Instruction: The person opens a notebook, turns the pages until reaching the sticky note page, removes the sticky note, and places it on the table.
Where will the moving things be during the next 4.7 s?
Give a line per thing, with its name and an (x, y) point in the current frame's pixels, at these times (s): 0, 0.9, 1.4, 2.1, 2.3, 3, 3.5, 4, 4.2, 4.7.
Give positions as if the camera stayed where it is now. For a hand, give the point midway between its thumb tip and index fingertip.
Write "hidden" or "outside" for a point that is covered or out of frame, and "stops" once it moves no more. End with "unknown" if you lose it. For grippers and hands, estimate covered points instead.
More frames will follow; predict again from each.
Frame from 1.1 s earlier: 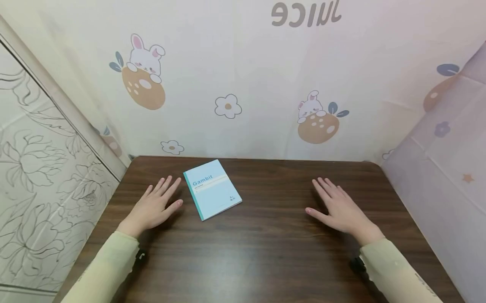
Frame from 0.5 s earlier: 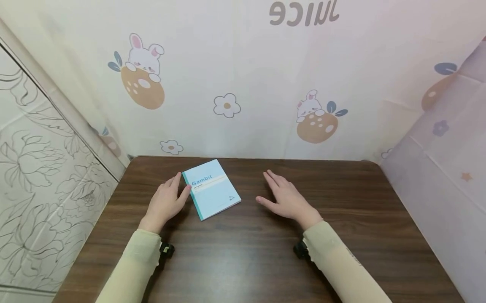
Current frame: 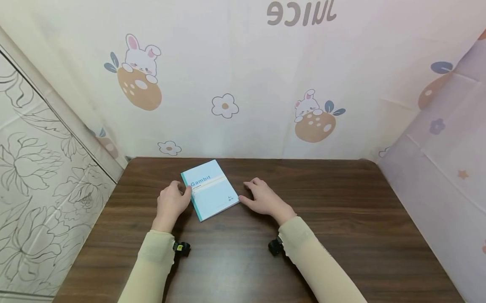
light blue Gambit notebook: (210, 189) (210, 189) (224, 193) (244, 195) (248, 196) (255, 199) stops
left hand: (190, 188) (198, 192) (213, 194) (234, 201) (238, 203) (246, 207) stops
right hand: (249, 191) (239, 196) (252, 198) (271, 206) (273, 209) (282, 212) stops

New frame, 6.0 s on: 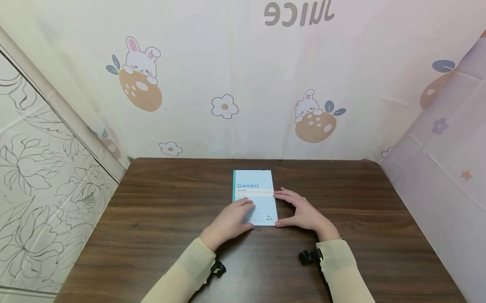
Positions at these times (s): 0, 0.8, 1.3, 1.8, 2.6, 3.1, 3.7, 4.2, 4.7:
light blue Gambit notebook: (254, 196) (255, 197) (254, 197) (255, 196) (248, 197) (238, 196) (235, 196) (239, 196) (239, 196)
left hand: (262, 217) (261, 215) (260, 213) (261, 208) (239, 182) (212, 187) (204, 200) (209, 202) (210, 205)

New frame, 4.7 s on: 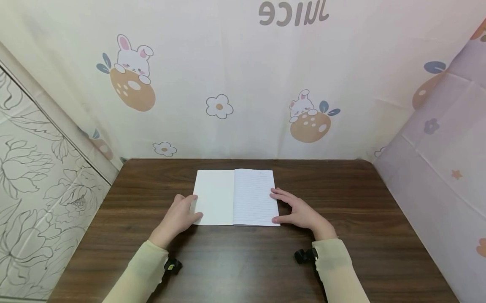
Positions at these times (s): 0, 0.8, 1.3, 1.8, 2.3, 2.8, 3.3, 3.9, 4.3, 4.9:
light blue Gambit notebook: (235, 197) (235, 197) (235, 197) (235, 189) (234, 195) (234, 195) (233, 196) (233, 193) (235, 187) (237, 190)
left hand: (205, 206) (204, 207) (225, 197) (254, 204) (260, 212) (261, 215) (260, 214) (256, 206) (251, 200) (248, 190)

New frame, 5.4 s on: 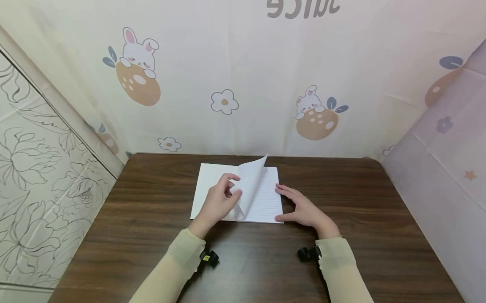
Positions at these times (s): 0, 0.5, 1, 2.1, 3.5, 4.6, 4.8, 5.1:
left hand: (246, 186) (232, 188) (214, 194) (204, 206) (204, 207) (259, 201) (266, 203) (273, 209)

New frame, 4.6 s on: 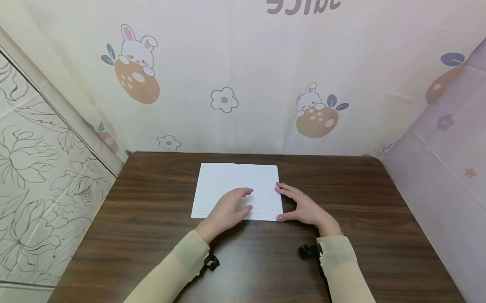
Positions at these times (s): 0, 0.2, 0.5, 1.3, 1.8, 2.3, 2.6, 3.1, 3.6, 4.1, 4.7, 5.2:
light blue Gambit notebook: (238, 186) (237, 189) (237, 191) (238, 192) (237, 191) (237, 191) (237, 191) (238, 189) (238, 185) (247, 191) (242, 191) (238, 191)
left hand: (259, 200) (266, 201) (272, 207) (273, 212) (273, 211) (272, 212) (271, 212) (267, 205) (261, 200) (255, 187) (248, 180) (241, 183)

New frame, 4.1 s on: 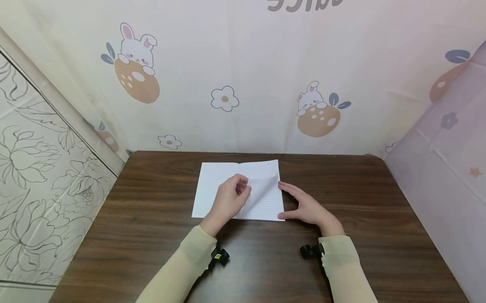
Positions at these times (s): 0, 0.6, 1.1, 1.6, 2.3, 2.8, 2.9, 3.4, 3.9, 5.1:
left hand: (256, 187) (248, 180) (242, 182) (222, 185) (210, 195) (203, 200) (203, 202) (203, 205) stops

